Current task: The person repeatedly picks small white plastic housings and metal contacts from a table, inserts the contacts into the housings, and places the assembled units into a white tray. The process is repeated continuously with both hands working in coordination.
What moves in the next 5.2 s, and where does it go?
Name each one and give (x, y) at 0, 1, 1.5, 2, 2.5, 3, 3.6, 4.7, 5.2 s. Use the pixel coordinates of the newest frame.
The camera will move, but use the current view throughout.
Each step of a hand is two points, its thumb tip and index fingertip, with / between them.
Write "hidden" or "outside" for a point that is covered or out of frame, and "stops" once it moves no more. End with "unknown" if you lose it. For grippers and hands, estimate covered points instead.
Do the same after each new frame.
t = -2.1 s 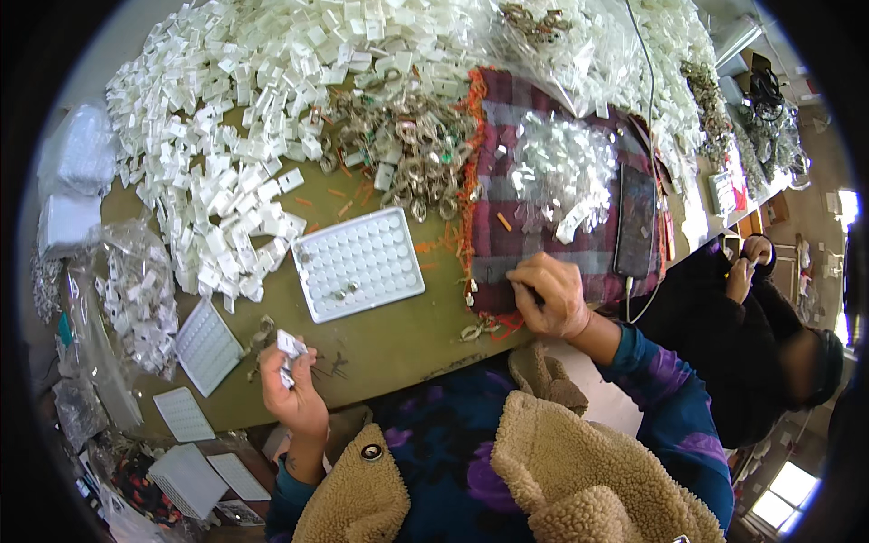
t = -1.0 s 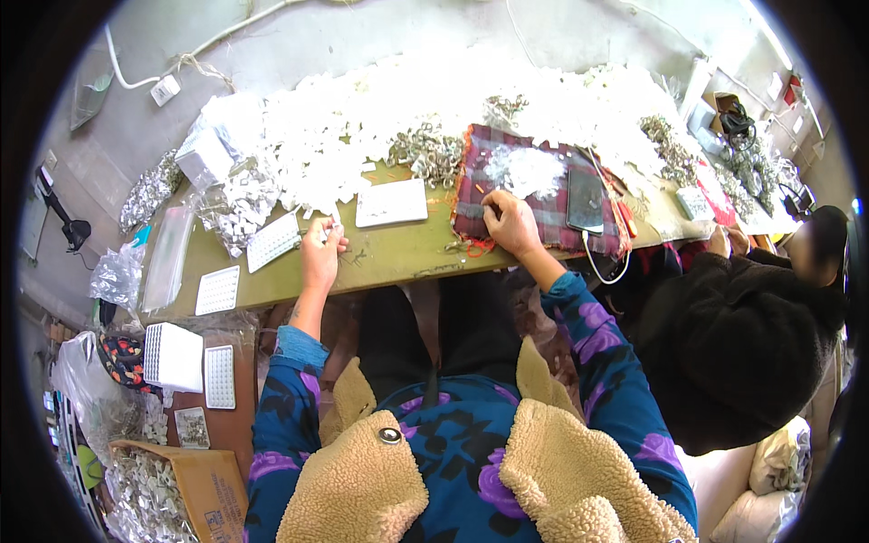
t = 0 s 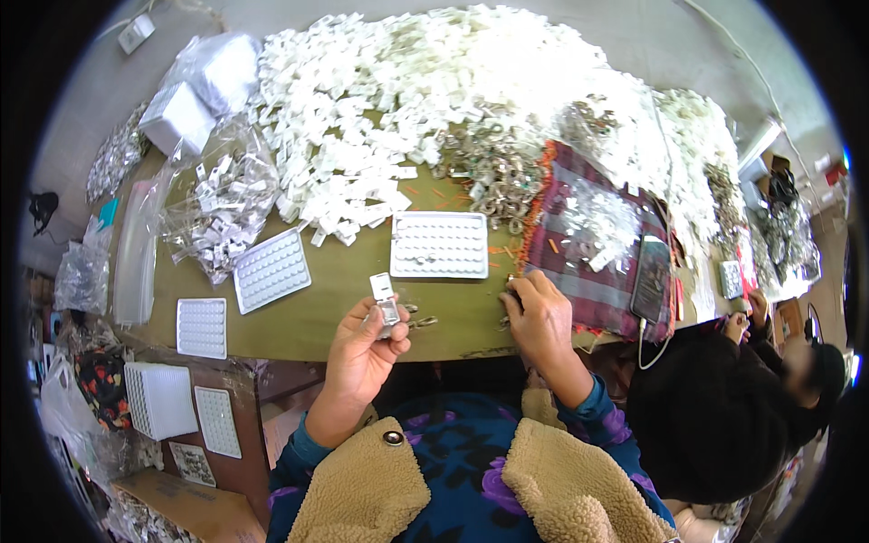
white hinged plastic housing: (384, 299) (373, 311) (365, 309) (364, 308) (369, 306) (384, 315) (371, 311) (378, 324) (405, 345)
coiled wire bundle with contact: (421, 322) (408, 326) (401, 321) (397, 321) (395, 318) (403, 323) (413, 329) hidden (431, 373)
coiled wire bundle with contact: (508, 307) hidden hidden hidden (445, 233) stops
left hand: (370, 309)/(389, 296) (359, 322)/(378, 310) (350, 317)/(369, 307) (349, 316)/(369, 307) (358, 319)/(368, 307) (374, 332)/(383, 319) (373, 321)/(380, 317) (376, 341)/(387, 341) (411, 364)/(415, 362)
right hand: (503, 298)/(514, 289) (424, 219)/(419, 218) (422, 231)/(407, 223) (420, 222)/(410, 217) (400, 302)/(395, 292) (411, 326)/(391, 309) (419, 236)/(410, 226) (398, 352)/(391, 340) (415, 340)/(414, 342)

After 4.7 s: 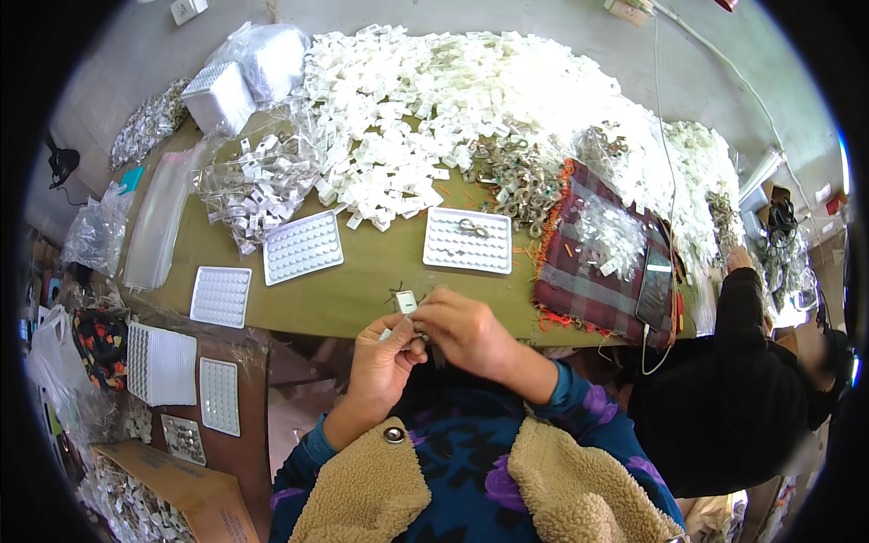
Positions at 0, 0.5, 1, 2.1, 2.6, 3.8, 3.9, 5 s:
white hinged plastic housing: (406, 304) (431, 325) (433, 341) (543, 318) (545, 329) (488, 323) (488, 323) (490, 334)
coiled wire bundle with contact: hidden (453, 355) hidden (560, 317) (562, 332) hidden hidden hidden
left hand: (402, 321)/(412, 322) (435, 343)/(438, 344) (411, 329)/(438, 331) (544, 314)/(540, 307) (545, 325)/(546, 319) (477, 318)/(487, 313) (478, 318)/(488, 315) (488, 329)/(492, 326)
right hand: (423, 331)/(419, 318) (441, 320)/(438, 324) (440, 359)/(443, 342) (593, 292)/(601, 286) (595, 276)/(601, 274) (518, 326)/(510, 307) (514, 332)/(503, 308) (501, 333)/(502, 329)

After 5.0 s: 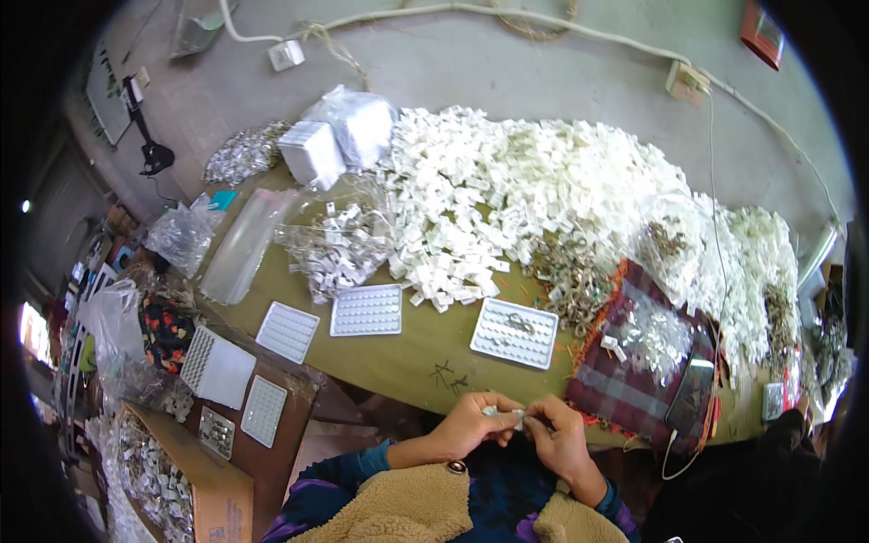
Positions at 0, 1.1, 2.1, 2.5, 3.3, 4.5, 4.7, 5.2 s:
white hinged plastic housing: hidden hidden (509, 411) (500, 412) (480, 372) (501, 393) (501, 395) (495, 398)
coiled wire bundle with contact: (520, 323) (520, 323) (520, 323) (520, 323) (556, 351) (502, 412) (506, 411) hidden
left hand: (516, 415)/(522, 413) (450, 304)/(437, 294) (503, 407)/(504, 400) (490, 415)/(502, 416) (482, 386)/(490, 372) (497, 406)/(505, 392) stops
right hand: (528, 421)/(530, 417) (560, 406)/(562, 402) (518, 409)/(519, 399) (539, 303)/(547, 305) (552, 333)/(553, 333) (509, 415)/(513, 412) (513, 416)/(514, 410) (509, 416)/(512, 401)

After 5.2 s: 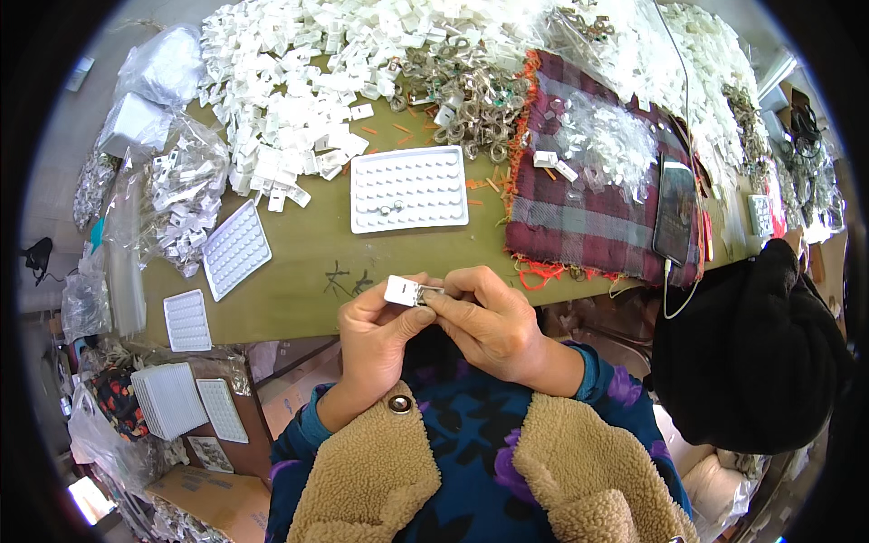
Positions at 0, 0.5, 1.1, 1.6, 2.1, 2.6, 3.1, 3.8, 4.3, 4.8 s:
white hinged plastic housing: (410, 292) (414, 310) (407, 301) (397, 276) (387, 268) (377, 263) (378, 265) (375, 263) (369, 258) (383, 265)
coiled wire bundle with contact: hidden hidden hidden (441, 296) (424, 291) (407, 277) (408, 277) (407, 277) (405, 273) hidden
left hand: (422, 303)/(421, 279) (433, 317)/(420, 297) (425, 312)/(416, 297) (388, 286)/(408, 268) (377, 283)/(392, 268) (362, 276)/(382, 262) (364, 276)/(383, 263) (361, 276)/(382, 260) (356, 271)/(376, 258) (368, 283)/(385, 268)
right hand: (440, 309)/(431, 291) (455, 314)/(456, 306) (450, 310)/(452, 304) (438, 281)/(444, 268) (427, 234)/(419, 222) (426, 207)/(418, 196) (416, 224)/(414, 212) (438, 213)/(435, 201) (432, 210)/(409, 196) (405, 281)/(396, 268)

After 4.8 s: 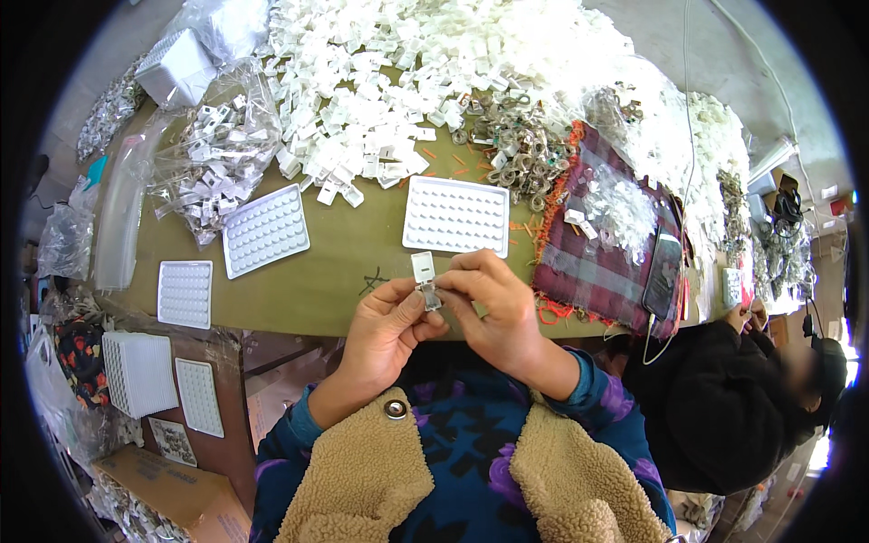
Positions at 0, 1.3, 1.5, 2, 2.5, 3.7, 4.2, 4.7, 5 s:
white hinged plastic housing: (426, 280) (413, 256) (414, 251) (378, 281) (397, 282) (429, 275) (431, 308) stops
coiled wire bundle with contact: hidden (451, 282) (450, 282) (418, 287) (432, 290) hidden hidden hidden (454, 319)
white dimpled plastic tray: (456, 217) (453, 219) (453, 216) (457, 122) (383, 78) stops
left hand: (410, 293)/(426, 283) (417, 269)/(415, 264) (418, 268)/(415, 262) (382, 295)/(383, 284) (396, 293)/(404, 284) (425, 294)/(433, 294) (416, 303)/(428, 301) (416, 295)/(432, 301) (423, 292)/(434, 290)
right hand: (448, 297)/(445, 284) (496, 249)/(507, 229) (498, 247)/(506, 228) (525, 175)/(535, 144) (504, 251)/(498, 237) (439, 326)/(438, 297) (437, 313)/(440, 295) (453, 331)/(463, 317) (594, 259)/(598, 252)

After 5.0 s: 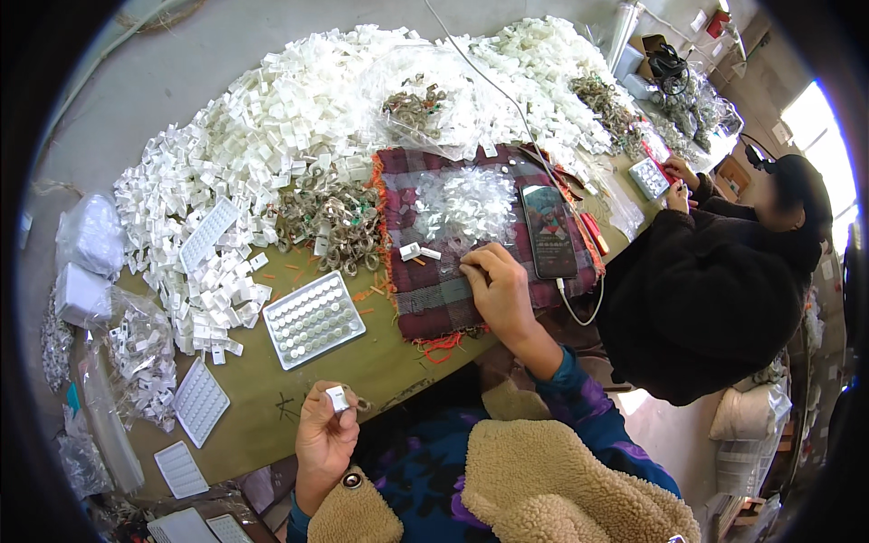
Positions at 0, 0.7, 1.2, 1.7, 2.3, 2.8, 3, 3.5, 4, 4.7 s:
coiled wire bundle with contact: (358, 402) (356, 407) (354, 411) hidden hidden (302, 467) (356, 522) (387, 510) (293, 336) (353, 313)
coiled wire bundle with contact: hidden hidden hidden hidden hidden hidden hidden (379, 233) (375, 250) (455, 372)
left hand: (318, 395)/(331, 387) (335, 396)/(347, 383) (328, 411)/(338, 396) (344, 411)/(349, 397) (342, 406)/(348, 396) (310, 542)/outside outside outside (327, 362)/(339, 353) (404, 366)/(405, 346)
right hand: (460, 270)/(460, 262) (399, 358)/(382, 356) (358, 403)/(337, 395) (362, 409)/(339, 405) (359, 401)/(354, 395) (406, 240)/(406, 228) (397, 240)/(399, 224) (389, 231)/(388, 217) (380, 250)/(376, 240) (417, 358)/(410, 360)

